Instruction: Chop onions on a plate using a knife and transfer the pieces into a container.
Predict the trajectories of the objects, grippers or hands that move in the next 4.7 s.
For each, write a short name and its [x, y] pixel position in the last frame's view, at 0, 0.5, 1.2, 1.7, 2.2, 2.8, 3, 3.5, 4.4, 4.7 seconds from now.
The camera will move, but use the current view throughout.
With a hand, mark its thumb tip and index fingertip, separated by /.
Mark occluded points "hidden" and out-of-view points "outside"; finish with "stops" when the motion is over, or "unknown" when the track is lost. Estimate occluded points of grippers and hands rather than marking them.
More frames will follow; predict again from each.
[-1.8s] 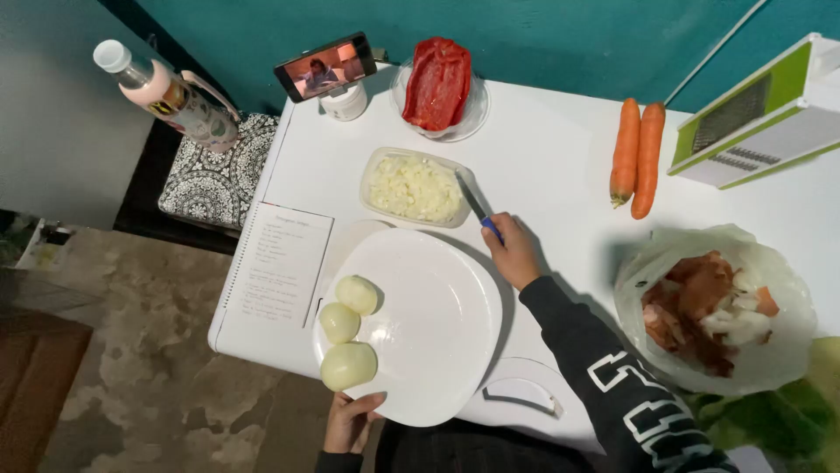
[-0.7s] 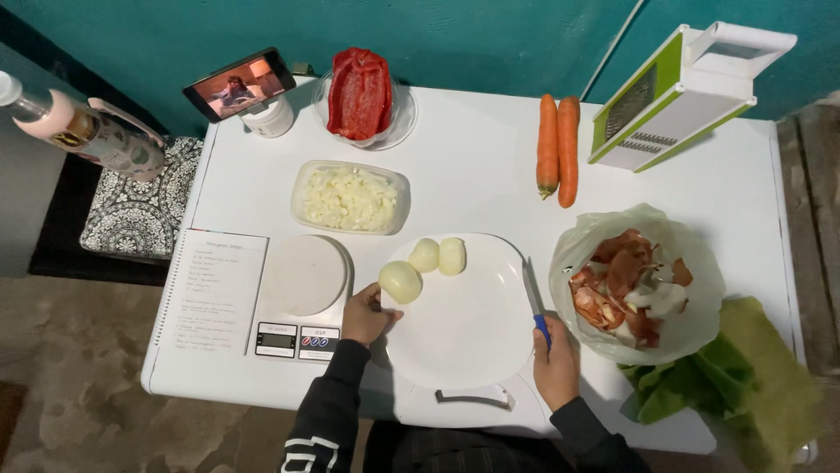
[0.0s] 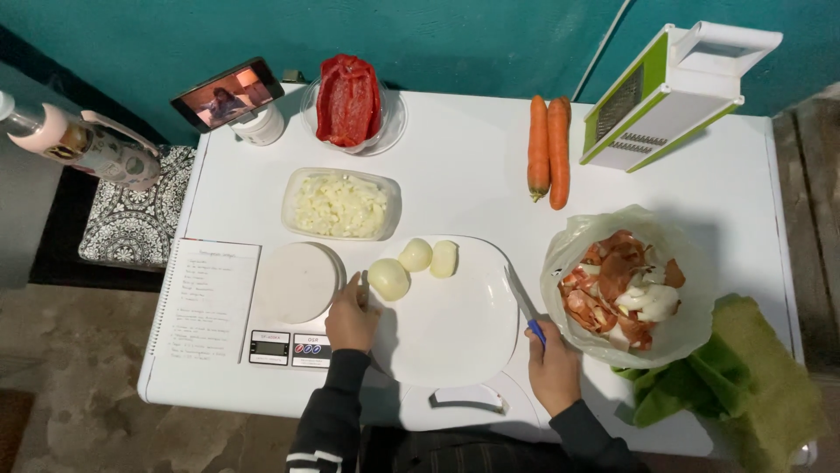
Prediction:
blue-handled knife: [529, 317] [508, 331] [465, 330] [477, 349] [471, 339] [471, 346] [482, 358] [454, 331] [456, 336] [445, 326]
large peeled onion half: [388, 279] [430, 311] [440, 319] [444, 319] [444, 319] [443, 317] stops
left hand: [379, 312]/[359, 273] [438, 334]/[420, 294] [449, 343]/[434, 308] [452, 339]/[439, 301] [453, 338]/[431, 301] [448, 339]/[430, 311] stops
right hand: [534, 336]/[537, 327] [516, 357]/[517, 324] [475, 360]/[463, 323] [497, 388]/[485, 351] [481, 368]/[471, 331] [495, 391]/[475, 347] [503, 397]/[483, 353] [467, 357]/[453, 319] [474, 372]/[459, 331] [461, 352]/[446, 317]

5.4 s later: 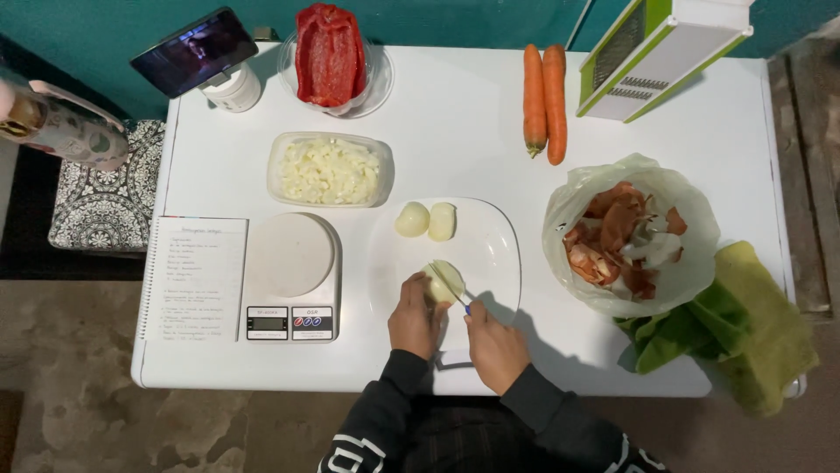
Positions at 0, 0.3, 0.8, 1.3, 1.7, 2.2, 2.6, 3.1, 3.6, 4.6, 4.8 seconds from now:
blue-handled knife: [463, 302] [462, 304] [464, 309] [455, 307] [453, 300] [481, 328] [455, 310] [441, 296] [479, 328] [444, 300] [459, 313]
right hand: [466, 321]/[478, 320] [462, 321]/[477, 322] [469, 330]/[487, 314] [458, 325]/[473, 321] [458, 318]/[466, 311] [492, 355]/[504, 351] [459, 328]/[473, 326] [449, 313]/[461, 304] [489, 357]/[504, 352] [450, 316]/[461, 314] [465, 333]/[479, 325]

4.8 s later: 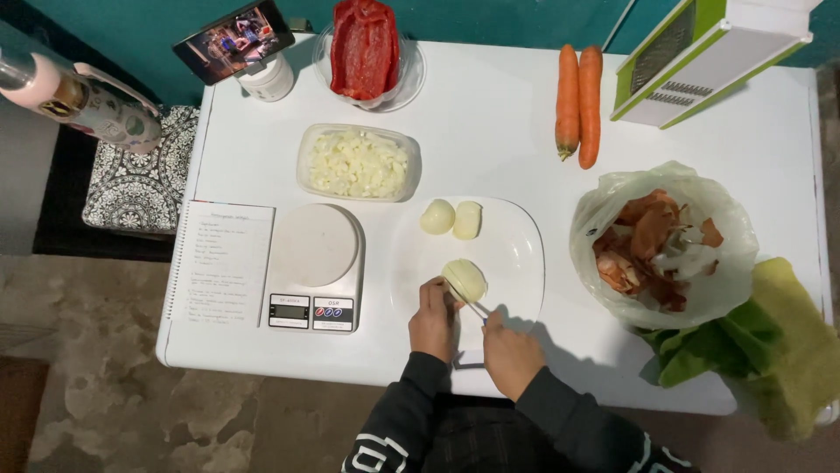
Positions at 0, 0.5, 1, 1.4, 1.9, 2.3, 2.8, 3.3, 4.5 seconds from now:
blue-handled knife: [478, 311] [496, 327] [524, 338] [531, 320] [502, 310] [497, 303] [505, 321] [505, 320] [492, 312]
left hand: [459, 300]/[445, 288] [457, 295]/[460, 271] [462, 293]/[493, 262] [475, 304]/[474, 260] [475, 307]/[465, 267] stops
right hand: [483, 332]/[497, 325] [507, 345]/[516, 340] [531, 365]/[545, 352] [531, 339]/[543, 331] [502, 329]/[513, 319] [498, 322]/[508, 322] [508, 341]/[522, 333] [515, 348]/[527, 327] [495, 335]/[512, 319]

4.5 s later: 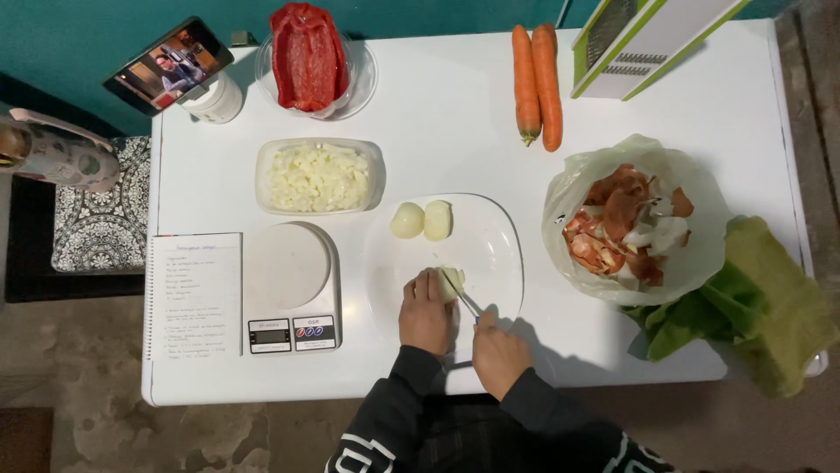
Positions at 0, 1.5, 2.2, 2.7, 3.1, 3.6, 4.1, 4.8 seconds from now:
blue-handled knife: [471, 309] [459, 299] [484, 321] [455, 300] [465, 313] [476, 326] [449, 302] [464, 318]
left hand: [451, 303]/[434, 271] [449, 304]/[428, 273] [449, 305]/[426, 274] [447, 307]/[427, 275] [446, 308]/[425, 277] [446, 310]/[421, 278] stops
right hand: [476, 331]/[492, 312] [464, 318]/[477, 303] [489, 345]/[508, 324] [462, 318]/[473, 310] [472, 334]/[486, 315] [482, 350]/[496, 330] [461, 326]/[466, 312] [473, 340]/[486, 323]

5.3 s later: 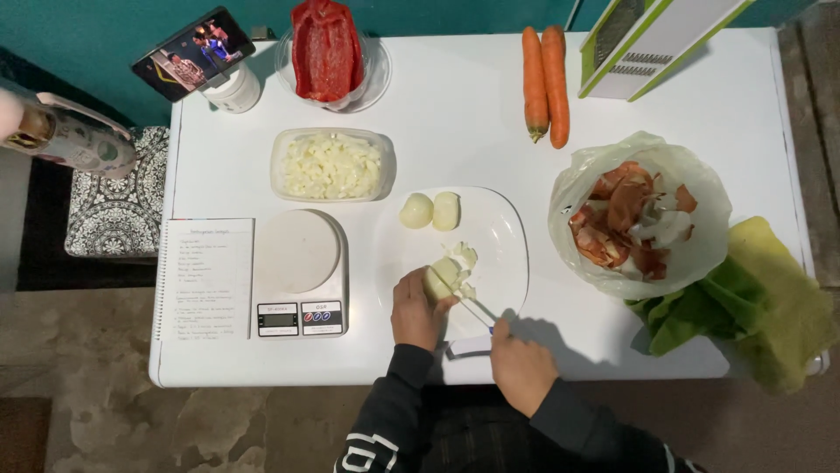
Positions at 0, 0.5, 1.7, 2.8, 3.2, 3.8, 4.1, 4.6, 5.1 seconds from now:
blue-handled knife: [487, 322] [452, 293] [483, 320] [443, 293] [457, 305] [480, 322] [489, 328] [448, 301] [440, 298]
left hand: [455, 301]/[425, 270] [453, 299]/[421, 274] [452, 304]/[419, 275] [430, 301]/[418, 272] [438, 299]/[418, 273] stops
right hand: [503, 351]/[508, 325] [465, 321]/[470, 311] [502, 350]/[507, 323] [455, 319]/[460, 311] [467, 328]/[474, 323] [496, 349]/[502, 330] [511, 366]/[512, 338] [459, 332]/[465, 322] [454, 325]/[458, 319]

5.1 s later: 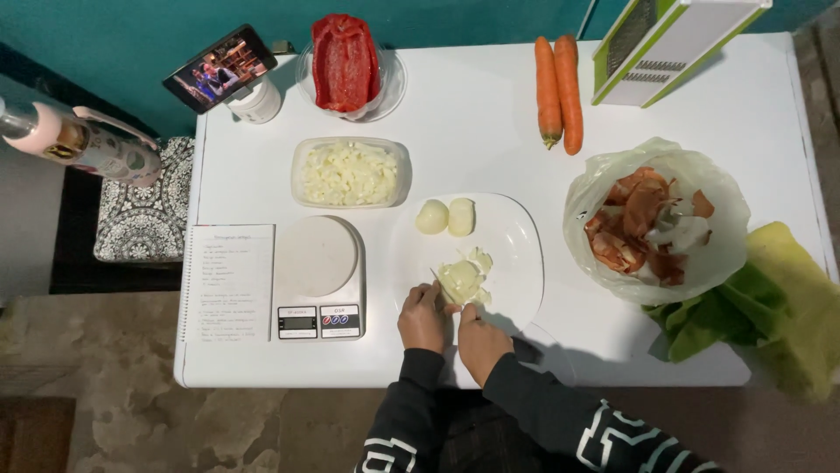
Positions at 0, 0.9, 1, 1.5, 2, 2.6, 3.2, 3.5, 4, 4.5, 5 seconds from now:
blue-handled knife: [455, 304] [482, 320] [492, 326] [488, 312] [516, 308] [523, 304] [498, 301] [502, 295] [496, 304] [475, 298] [490, 319]
large peeled onion half: [461, 279] [465, 277] [464, 277] [468, 276] [499, 255] stops
small peeled onion half: [461, 217] [461, 217] [461, 217] [461, 217] [461, 217] [461, 217] [464, 209] [452, 250] [448, 289] [456, 285] [458, 288]
left hand: [458, 306]/[436, 283] [455, 302]/[440, 287] [457, 301]/[438, 286] [446, 285]/[434, 263] [458, 271]/[461, 251] [449, 256]/[463, 220] [460, 215]/[462, 211] [448, 266]/[448, 241] [458, 308]/[445, 287] stops
right hand: [470, 330]/[474, 325] [497, 346]/[501, 337] [509, 353]/[511, 328] [496, 331]/[506, 328] [520, 329]/[532, 327] [526, 318]/[540, 316] [505, 318]/[511, 311] [509, 315]/[506, 288] [508, 330]/[494, 300] [498, 329]/[476, 293] [521, 358]/[497, 321]

